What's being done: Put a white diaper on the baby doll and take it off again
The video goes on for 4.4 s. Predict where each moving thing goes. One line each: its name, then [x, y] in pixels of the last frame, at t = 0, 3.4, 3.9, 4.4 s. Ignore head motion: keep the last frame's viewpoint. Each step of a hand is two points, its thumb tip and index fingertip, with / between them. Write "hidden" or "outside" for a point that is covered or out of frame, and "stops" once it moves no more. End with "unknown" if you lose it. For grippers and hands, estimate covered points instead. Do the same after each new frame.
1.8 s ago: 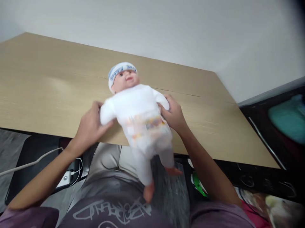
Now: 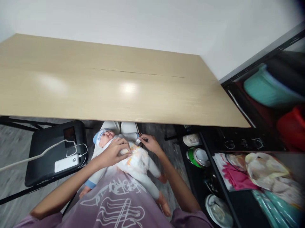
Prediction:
white diaper with orange print: [135, 160] [133, 139] [129, 137] [129, 137]
left hand: [133, 155]/[131, 153] [139, 168]/[139, 158] [144, 176]/[143, 161] [98, 165]/[94, 160]
right hand: [138, 138]/[139, 142] [144, 122]/[143, 123] [125, 141]/[121, 130] [120, 137]/[118, 134]

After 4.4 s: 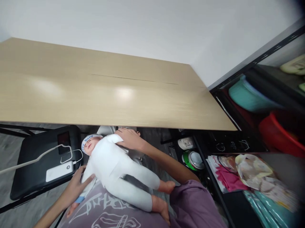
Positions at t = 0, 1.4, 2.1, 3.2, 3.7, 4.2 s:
baby doll in white outfit: [114, 166] [123, 115] [120, 93] [122, 83] [120, 78] [120, 78]
white diaper with orange print: [128, 130] [128, 130] [128, 130] [128, 130] [128, 130] [129, 142]
left hand: [94, 171]/[90, 166] [104, 104]/[95, 100] [106, 83]/[100, 78] [103, 78]/[97, 72] [105, 76]/[99, 64] [125, 143]/[123, 146]
right hand: [117, 142]/[115, 138] [141, 107]/[145, 105] [136, 87]/[141, 87] [139, 81]/[142, 77] [142, 80]/[148, 70] [138, 141]/[138, 139]

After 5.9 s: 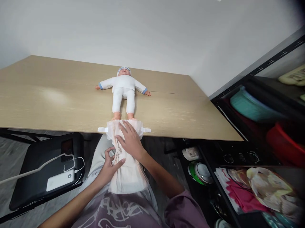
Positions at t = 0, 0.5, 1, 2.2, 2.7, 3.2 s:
baby doll in white outfit: [124, 89] [124, 89] [125, 89] [130, 77] [125, 82] [124, 89]
white diaper with orange print: [126, 155] [123, 138] [122, 136] [126, 111] [124, 107] [124, 108]
left hand: [125, 157]/[115, 148] [110, 119]/[114, 116] [123, 116]/[132, 117] [137, 79]/[138, 73] [135, 92]/[137, 84] [123, 104]/[126, 95]
right hand: [117, 136]/[118, 123] [117, 135]/[117, 123] [117, 135]/[117, 124] [118, 94]/[119, 93] [130, 101]/[131, 95] [136, 105]/[133, 99]

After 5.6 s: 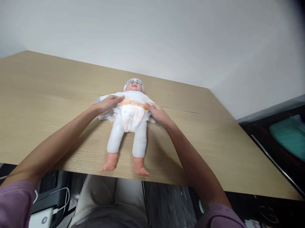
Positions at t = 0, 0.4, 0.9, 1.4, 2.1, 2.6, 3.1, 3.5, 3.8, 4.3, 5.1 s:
left hand: [126, 95]/[122, 107] [129, 92]/[128, 93] [147, 114]/[145, 106] [147, 118]/[145, 106] [146, 118]/[144, 106] [131, 102]/[131, 93] [110, 117]/[103, 117] [114, 102]/[106, 108] [126, 99]/[121, 107] [124, 102]/[118, 106] [127, 135]/[123, 132]

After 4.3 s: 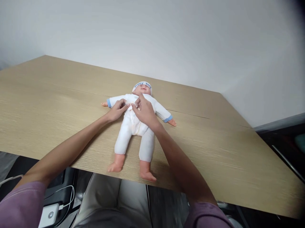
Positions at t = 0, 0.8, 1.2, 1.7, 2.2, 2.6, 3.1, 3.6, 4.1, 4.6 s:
left hand: [132, 104]/[126, 108] [135, 137]/[130, 133] [138, 129]/[128, 127] [135, 128]/[129, 128] [133, 128]/[124, 120] [133, 130]/[128, 122] [135, 129]/[128, 128] [134, 123]/[133, 123] [132, 117]/[128, 122] [122, 112]/[119, 107]
right hand: [134, 104]/[131, 94] [143, 138]/[145, 139] [138, 130]/[142, 134] [139, 133]/[140, 132] [142, 129]/[148, 126] [141, 131]/[145, 128] [140, 132]/[142, 130] [142, 128]/[145, 131] [145, 126]/[147, 127] [162, 122]/[162, 116]

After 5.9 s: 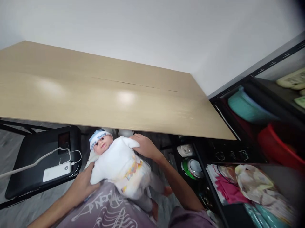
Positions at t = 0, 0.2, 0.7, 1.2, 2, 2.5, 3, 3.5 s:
baby doll in white outfit: [122, 166] [121, 164] [121, 166] [121, 166] [120, 166] [119, 161] [117, 170] [116, 168]
white diaper with orange print: [133, 177] [131, 170] [132, 169] [133, 169] [146, 183] [136, 161] [129, 145] [126, 136]
left hand: [98, 180]/[97, 171] [102, 172]/[98, 165] [123, 166]/[126, 154] [132, 162]/[130, 161] [144, 171]/[142, 163] [142, 165]/[143, 156] [137, 180]/[138, 170] [137, 181]/[139, 169]
right hand: [133, 146]/[128, 140] [131, 145]/[127, 140] [134, 153]/[133, 155] [134, 149]/[130, 147] [142, 180]/[146, 187] unknown

